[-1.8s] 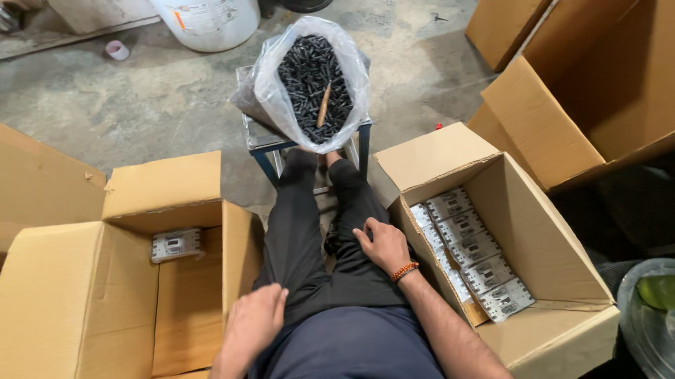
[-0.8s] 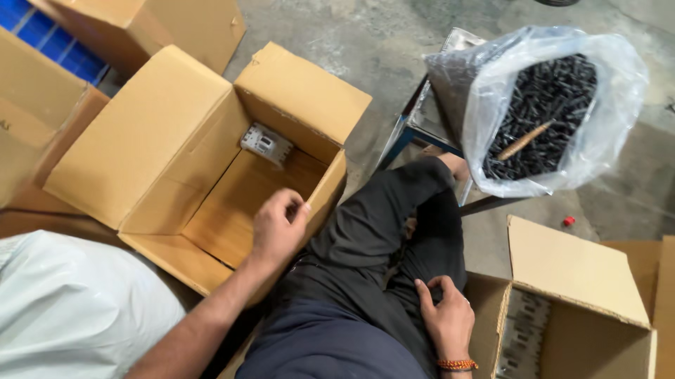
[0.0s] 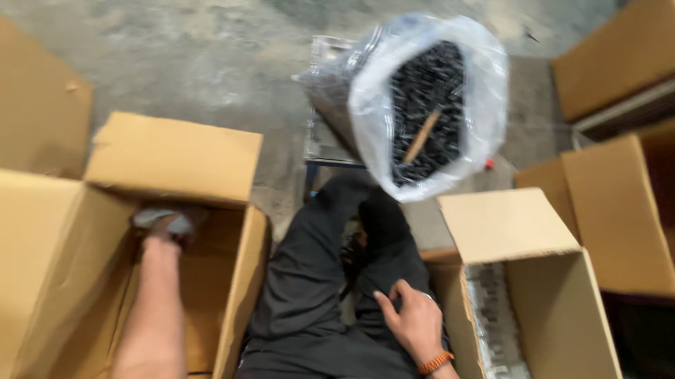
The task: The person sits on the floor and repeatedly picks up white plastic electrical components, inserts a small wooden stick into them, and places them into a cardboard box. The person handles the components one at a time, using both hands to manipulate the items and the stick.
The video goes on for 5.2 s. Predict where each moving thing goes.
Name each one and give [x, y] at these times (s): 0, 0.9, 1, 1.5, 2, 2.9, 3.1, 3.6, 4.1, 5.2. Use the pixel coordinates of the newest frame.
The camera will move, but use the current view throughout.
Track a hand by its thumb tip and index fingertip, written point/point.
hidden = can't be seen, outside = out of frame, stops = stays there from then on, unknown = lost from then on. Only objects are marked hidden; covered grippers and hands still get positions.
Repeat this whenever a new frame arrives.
white plastic electrical component: [166, 222] [377, 318] [393, 297] [349, 348] [367, 355] [353, 344] [350, 336] [360, 343] [397, 321] [338, 303]
small clear plastic bag: [167, 222] [375, 324] [392, 302] [349, 349] [364, 352] [363, 344] [361, 334] [368, 339] [344, 315] outside
left hand: [170, 224]/[169, 220] [351, 378]/[338, 330] [305, 368]/[307, 334] [325, 349]/[320, 298] [350, 344]/[357, 316] [331, 323]/[335, 314] [325, 312]/[333, 309] [316, 305]/[346, 303] [280, 284]/[299, 283] [327, 329]/[351, 297]
right hand: [376, 294]/[396, 301] [395, 311]/[385, 292] [404, 317]/[398, 301] [377, 361]/[368, 332] [396, 343]/[400, 309] [411, 339]/[397, 323] [411, 351]/[405, 307] [397, 350]/[391, 327] [443, 318]/[434, 311] [410, 181]/[411, 172]

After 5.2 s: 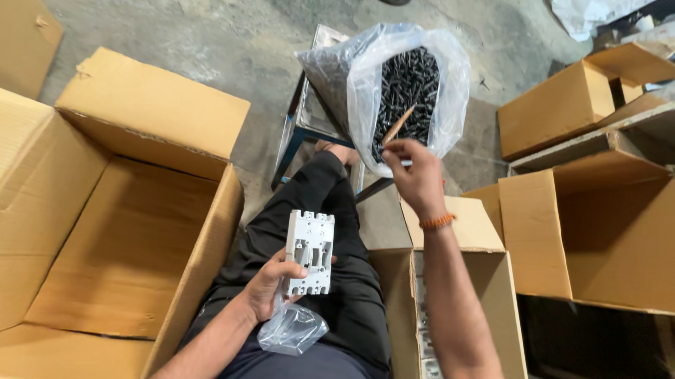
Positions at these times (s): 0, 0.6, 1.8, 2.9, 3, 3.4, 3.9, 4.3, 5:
white plastic electrical component: [311, 253] [304, 254] [311, 244] [303, 246] [304, 244] [307, 237] stops
small clear plastic bag: [291, 327] [286, 329] [307, 319] [301, 318] [302, 318] [307, 308] stops
pointed wooden stick tool: [399, 124] [399, 124] [399, 124] [404, 118] [412, 128] [372, 235] [352, 243] [342, 248] [339, 249]
left hand: [300, 272]/[322, 252] [298, 274]/[320, 255] [316, 275]/[320, 252] [307, 269]/[313, 248] [306, 268]/[314, 248] [312, 261]/[317, 239] stops
right hand: [385, 153]/[387, 147] [393, 127]/[391, 120] [330, 265]/[332, 257] [407, 133]/[410, 134] [423, 145]/[425, 143] [398, 229]/[398, 220] [368, 241]/[373, 228] [356, 249]/[359, 233] [349, 248]/[355, 239]

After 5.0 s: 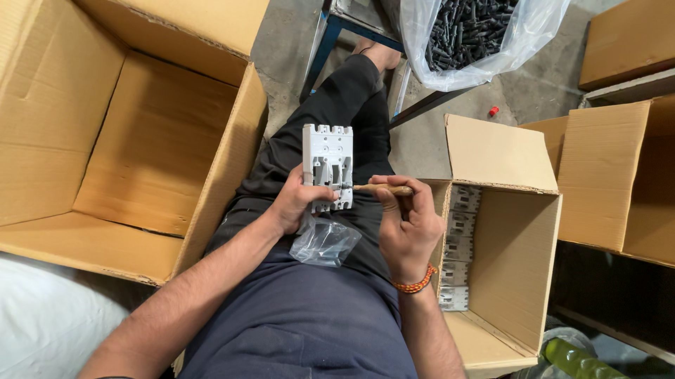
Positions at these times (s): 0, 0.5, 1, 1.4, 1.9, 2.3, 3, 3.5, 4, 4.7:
white plastic electrical component: [329, 167] [325, 168] [321, 167] [321, 166] [319, 169] [352, 175] [379, 230] [378, 232] [396, 221] hidden
small clear plastic bag: [324, 241] [327, 240] [326, 241] [322, 239] [322, 246] [324, 250] [317, 157] [347, 205] [348, 194] [348, 177]
pointed wooden stick tool: [382, 189] [384, 194] [389, 189] [486, 95] [500, 37] stops
left hand: [332, 195]/[337, 169] [333, 197]/[335, 170] [331, 198]/[331, 171] [328, 194]/[331, 166] [317, 171]/[333, 169] [351, 195]/[347, 171] [262, 141]/[264, 108] [299, 172]/[307, 135] [283, 152]/[285, 152] [335, 163]/[341, 153]
right hand: [382, 186]/[391, 177] [383, 190]/[394, 185] [393, 189]/[403, 185] [481, 104]/[486, 112] [407, 164]/[403, 154] [370, 202]/[371, 181] [376, 249]/[388, 200] [357, 244]/[363, 209] [406, 229]/[396, 197] [368, 234]/[365, 195]

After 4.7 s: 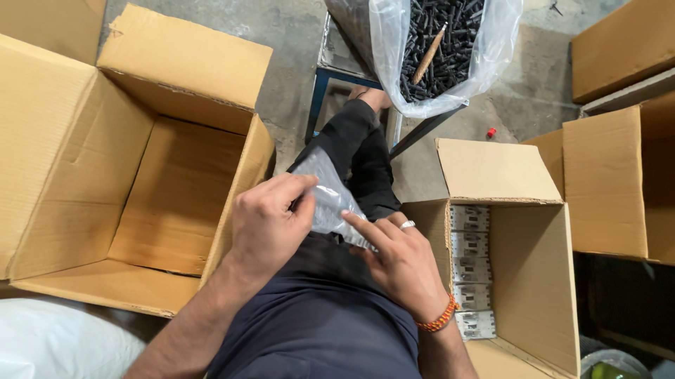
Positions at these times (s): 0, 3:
left hand: [310, 189]/[314, 179] [328, 250]/[340, 236]

